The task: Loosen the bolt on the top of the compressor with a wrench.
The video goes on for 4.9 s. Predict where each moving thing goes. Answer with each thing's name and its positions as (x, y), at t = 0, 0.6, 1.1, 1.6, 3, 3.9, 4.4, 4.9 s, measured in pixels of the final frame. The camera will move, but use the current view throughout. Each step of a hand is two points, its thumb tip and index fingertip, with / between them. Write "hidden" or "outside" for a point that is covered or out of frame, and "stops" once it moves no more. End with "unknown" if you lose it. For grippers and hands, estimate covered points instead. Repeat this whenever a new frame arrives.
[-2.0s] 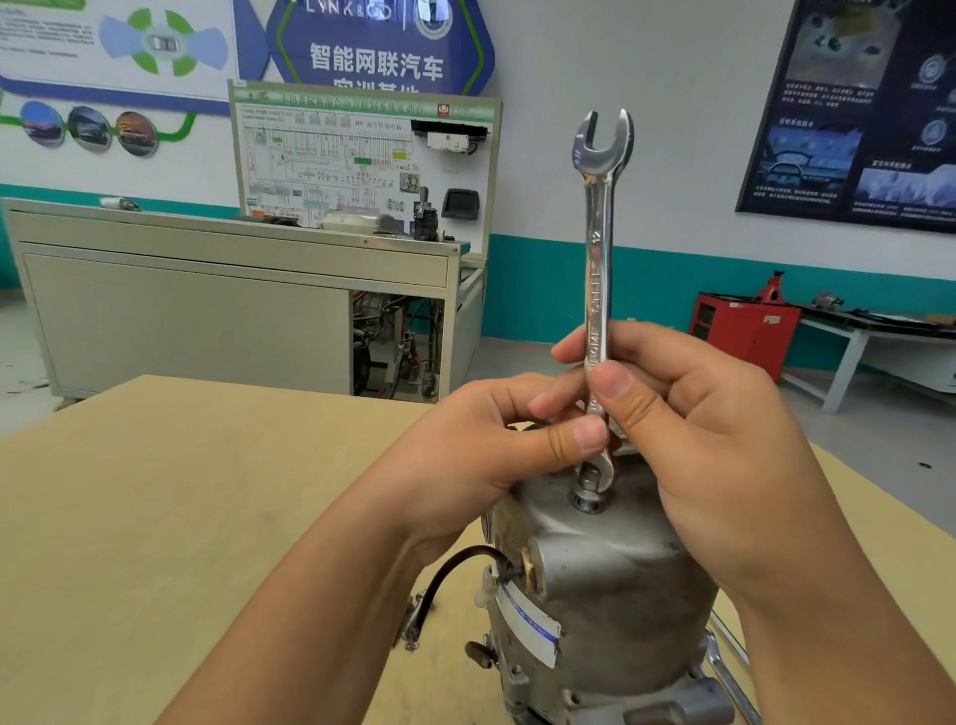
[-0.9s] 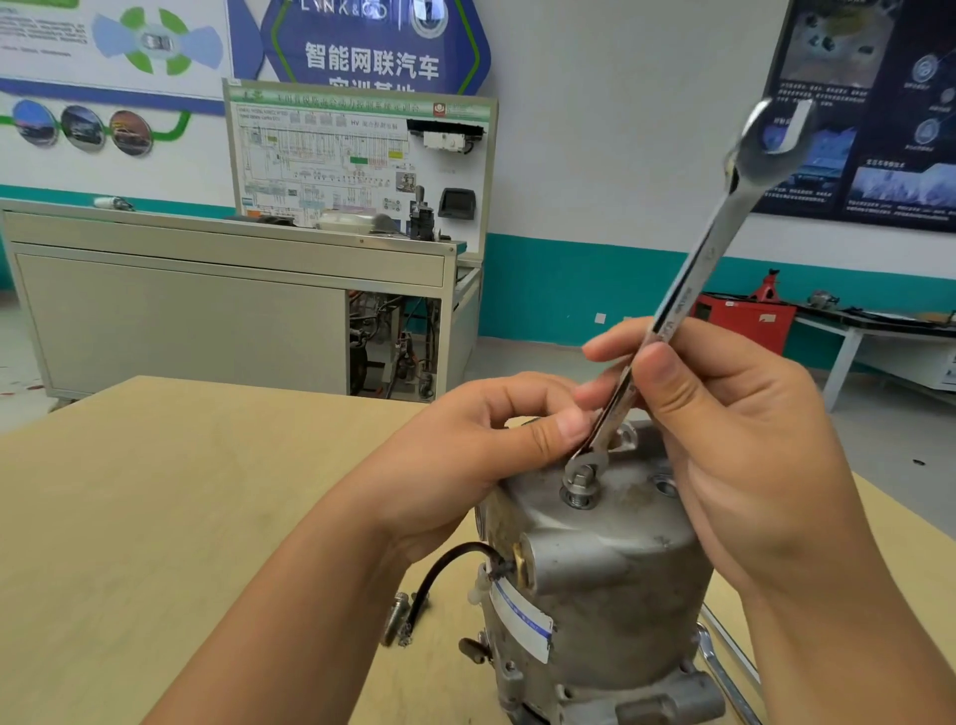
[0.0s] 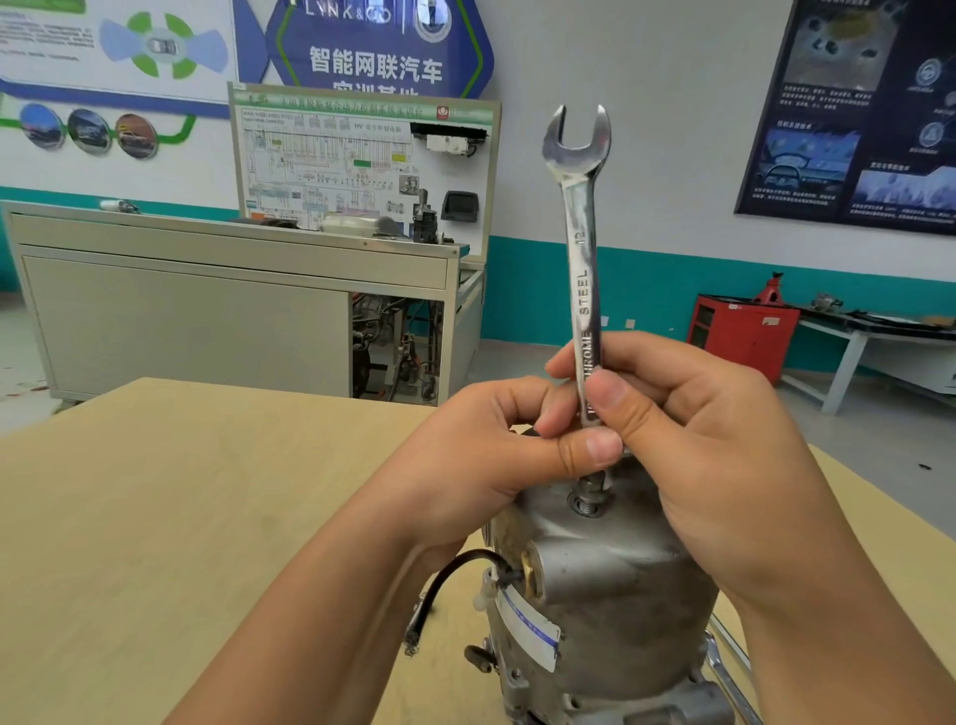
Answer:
silver open-end wrench: (584, 299) (682, 294) (680, 305) (564, 300) (589, 282) (670, 288) (635, 302) (614, 279)
left hand: (613, 453)/(579, 451) (626, 478)/(602, 482) (603, 433)/(645, 448) (638, 480)/(586, 452) (579, 446)/(619, 446) (618, 465)/(585, 466) (613, 430)/(607, 450) (586, 445)/(628, 444)
right hand: (580, 376)/(541, 377) (712, 344)/(585, 369) (660, 359)/(602, 365) (582, 389)/(545, 368) (565, 368)/(536, 374) (634, 328)/(593, 348) (609, 334)/(566, 343) (586, 377)/(555, 376)

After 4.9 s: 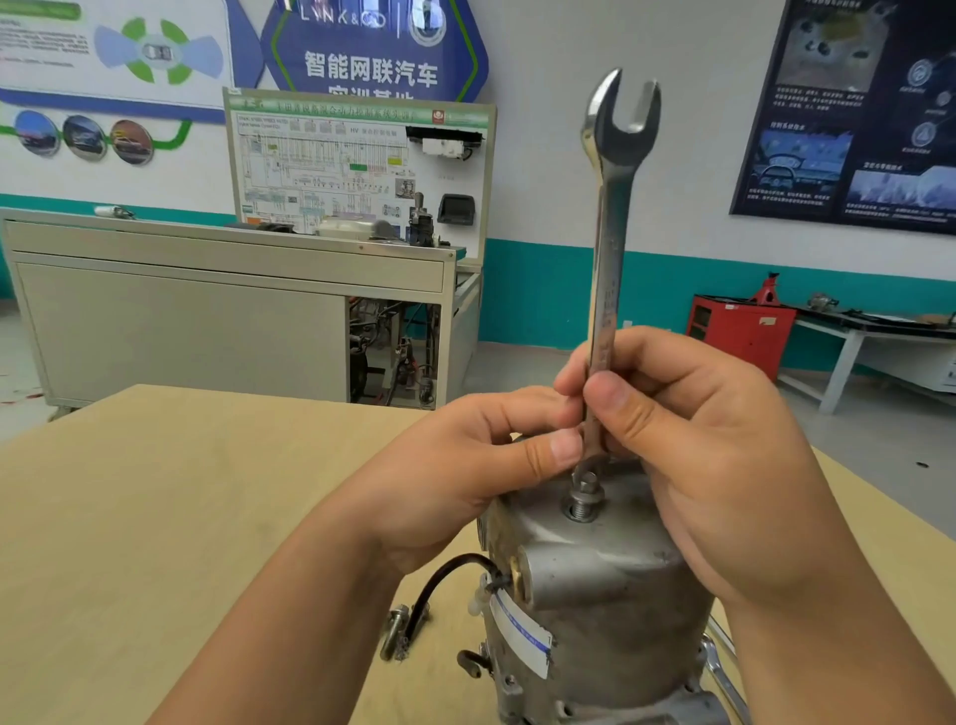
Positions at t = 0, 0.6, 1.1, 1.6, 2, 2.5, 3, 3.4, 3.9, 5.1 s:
silver open-end wrench: (606, 284) (638, 289) (619, 304) (610, 288) (695, 300) (690, 303) (676, 295) (650, 302) (593, 292) (678, 308)
left hand: (582, 452)/(623, 450) (591, 451)/(590, 455) (592, 447)/(606, 461) (594, 471)/(592, 486) (618, 505)/(578, 474) (603, 440)/(581, 471) (580, 457)/(576, 469) (592, 469)/(598, 460) (581, 454)/(612, 471) (590, 478)/(583, 465)
right hand: (580, 384)/(548, 383) (607, 344)/(568, 334) (598, 350)/(560, 340) (599, 379)/(550, 375) (623, 335)/(591, 372) (594, 360)/(547, 343) (630, 337)/(594, 306) (602, 356)/(574, 310) (583, 368)/(541, 370) (642, 321)/(596, 342)

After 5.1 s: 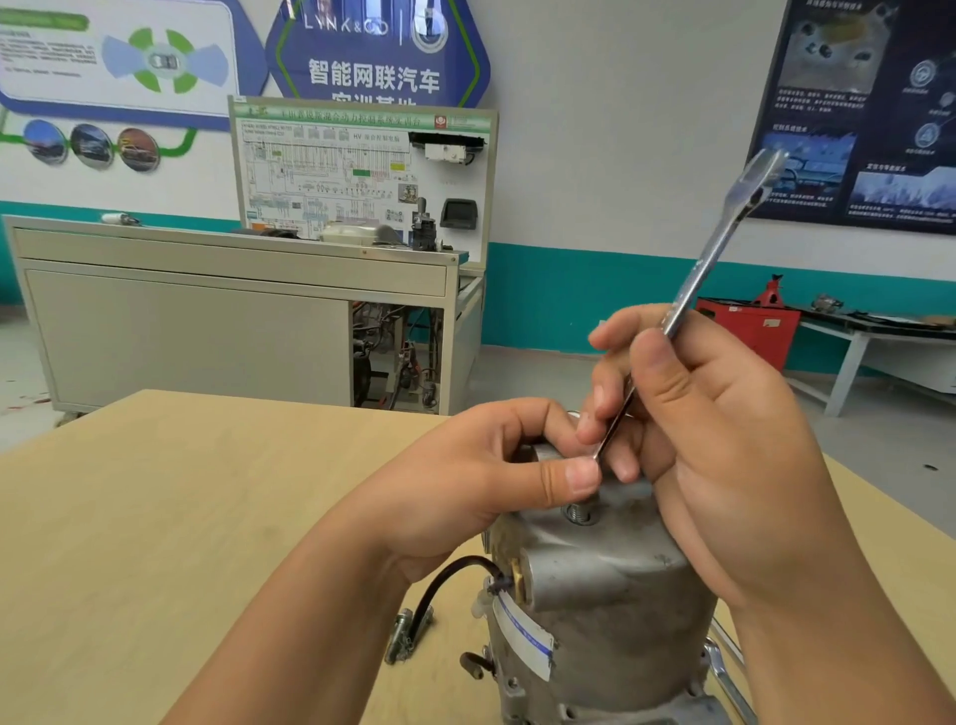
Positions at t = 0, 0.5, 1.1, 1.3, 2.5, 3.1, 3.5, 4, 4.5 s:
silver open-end wrench: (677, 314) (595, 309) (693, 286) (670, 292) (777, 303) (767, 311) (755, 318) (753, 333) (863, 380)
steel bolt: (581, 510) (580, 515) (575, 493) (575, 495) (562, 464) (345, 593) (345, 638) stops
left hand: (592, 482)/(585, 469) (619, 502)/(607, 487) (571, 447)/(619, 458) (570, 437)/(618, 456) (584, 447)/(565, 428) (373, 549)/(369, 546) (347, 589)/(354, 586) (400, 500)/(385, 475) (661, 698)/(576, 484)
right hand: (641, 328)/(595, 348) (578, 355)/(548, 313) (670, 337)/(624, 370) (656, 341)/(608, 383) (760, 308)/(673, 363) (731, 303)/(648, 365) (722, 305)/(643, 375) (721, 308)/(635, 380) (819, 319)/(746, 365)

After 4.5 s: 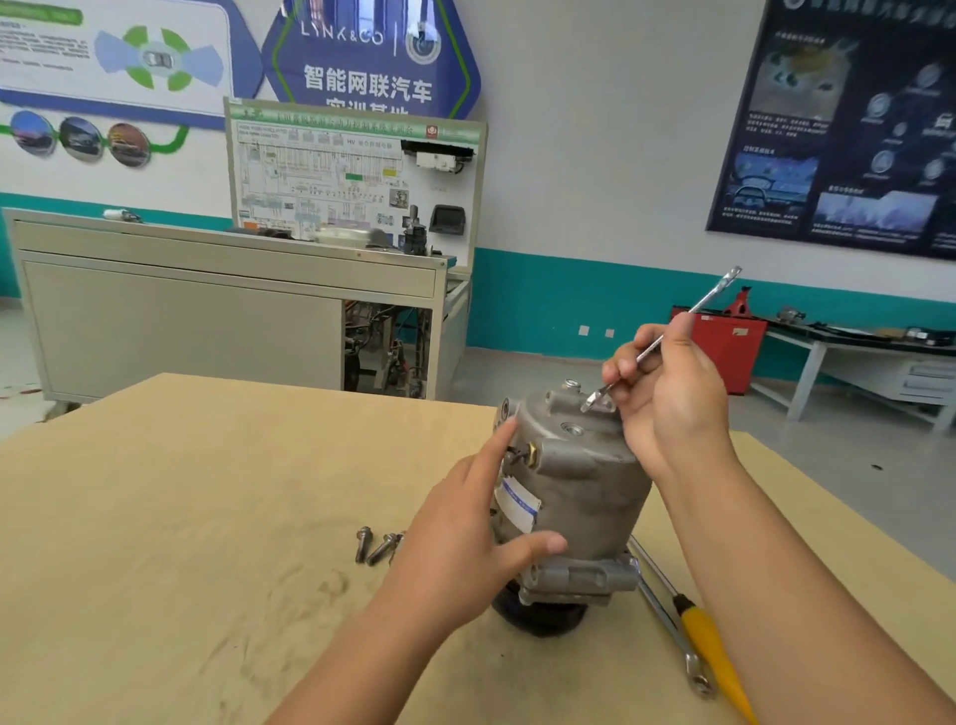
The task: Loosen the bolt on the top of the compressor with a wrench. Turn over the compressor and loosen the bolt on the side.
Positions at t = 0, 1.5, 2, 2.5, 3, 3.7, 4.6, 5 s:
silver open-end wrench: (662, 338) (625, 610) stops
gray metal compressor: (568, 501) (566, 508) (547, 492) (541, 494) (540, 512) (532, 525) (536, 523) (526, 521)
left hand: (571, 538)/(523, 408) (558, 604)/(490, 457) (567, 568)/(489, 438) (555, 576)/(515, 464) (538, 596)/(515, 486) (526, 543)/(516, 496) (512, 534)/(506, 471) (500, 513)/(481, 452)
right hand: (678, 312)/(630, 339) (587, 637)/(585, 524) (546, 560)/(590, 445) (538, 556)/(582, 440) (554, 645)/(591, 449) (546, 613)/(620, 445) (567, 563)/(593, 462) (575, 563)/(588, 465)

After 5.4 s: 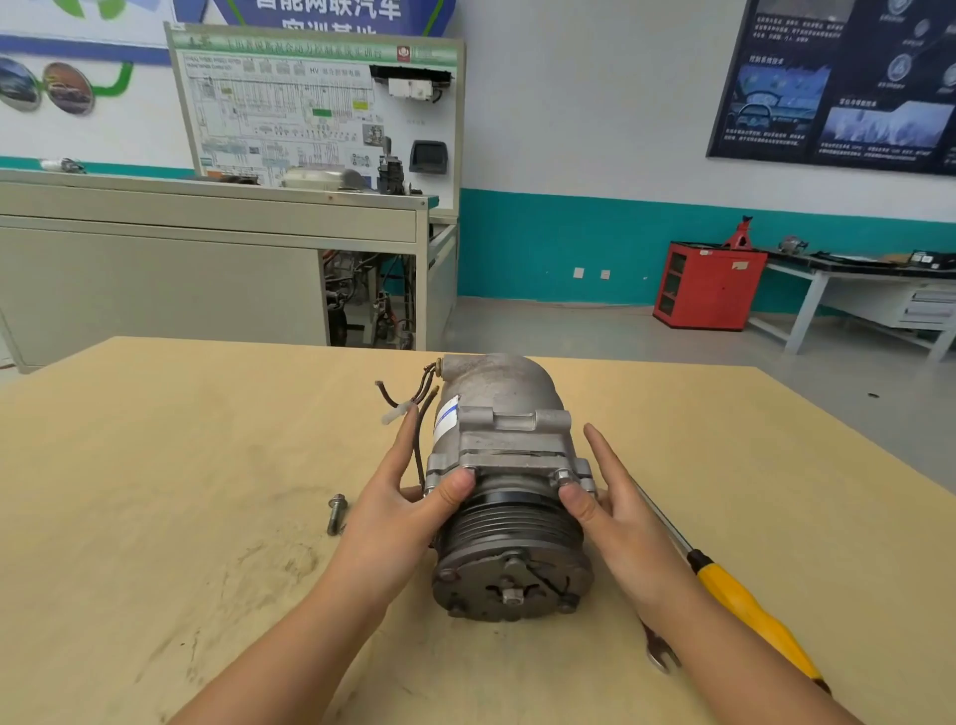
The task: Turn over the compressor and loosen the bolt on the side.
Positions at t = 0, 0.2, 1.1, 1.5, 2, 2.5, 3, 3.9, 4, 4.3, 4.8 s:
silver open-end wrench: (648, 634) (648, 634) (644, 585) (684, 480) (643, 366) (600, 377) (661, 429) (606, 375) (623, 386) (637, 455) (657, 381)
gray metal compressor: (508, 478) (503, 468) (506, 472) (506, 462) (502, 454) stops
left hand: (481, 467)/(418, 385) (470, 456)/(429, 389) (545, 511)/(473, 396) (567, 537)/(535, 430) (559, 539)/(512, 417) (559, 537)/(512, 419) (561, 538)/(510, 416) (554, 540)/(510, 425) (555, 541)/(511, 425) (555, 546)/(510, 422) (542, 537)/(513, 429)
right hand: (559, 487)/(581, 413) (560, 466)/(548, 434) (635, 557)/(644, 568) (625, 452)/(639, 466) (565, 393)/(570, 401) (564, 401)/(566, 408) (612, 417)/(609, 430) (567, 398)/(567, 410) (584, 395)/(582, 410) (603, 430)/(603, 438) (600, 389)/(606, 402)

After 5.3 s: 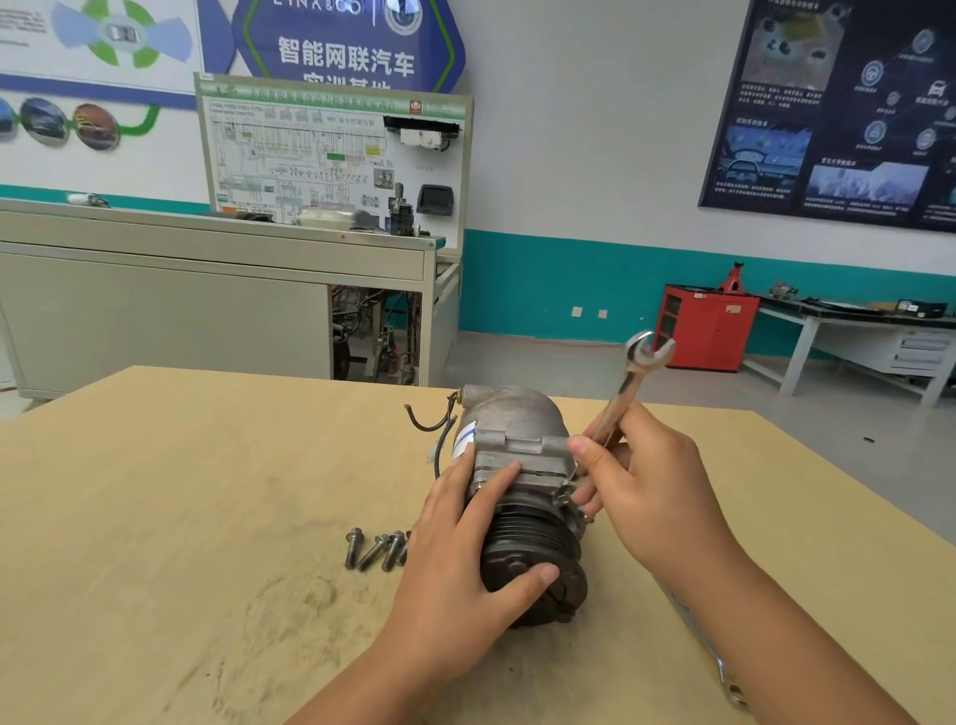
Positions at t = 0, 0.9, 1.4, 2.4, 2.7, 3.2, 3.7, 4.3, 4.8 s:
silver open-end wrench: (614, 414) (667, 470) (667, 469) (490, 451) (512, 568) (674, 486) (654, 511) (653, 436) (466, 508)
left hand: (560, 578)/(530, 470) (560, 578)/(533, 470) (559, 581)/(530, 470) (542, 564)/(511, 473) (545, 569)/(485, 441) (554, 581)/(484, 442) (557, 576)/(492, 447) (554, 572)/(492, 448) unknown
right hand: (569, 432)/(579, 447) (626, 459)/(619, 467) (677, 428)/(644, 446) (438, 447)/(458, 489) (448, 517)/(479, 566) (749, 429)/(712, 477) (713, 479)/(699, 510) (689, 362)/(643, 427) (404, 504)/(445, 516)

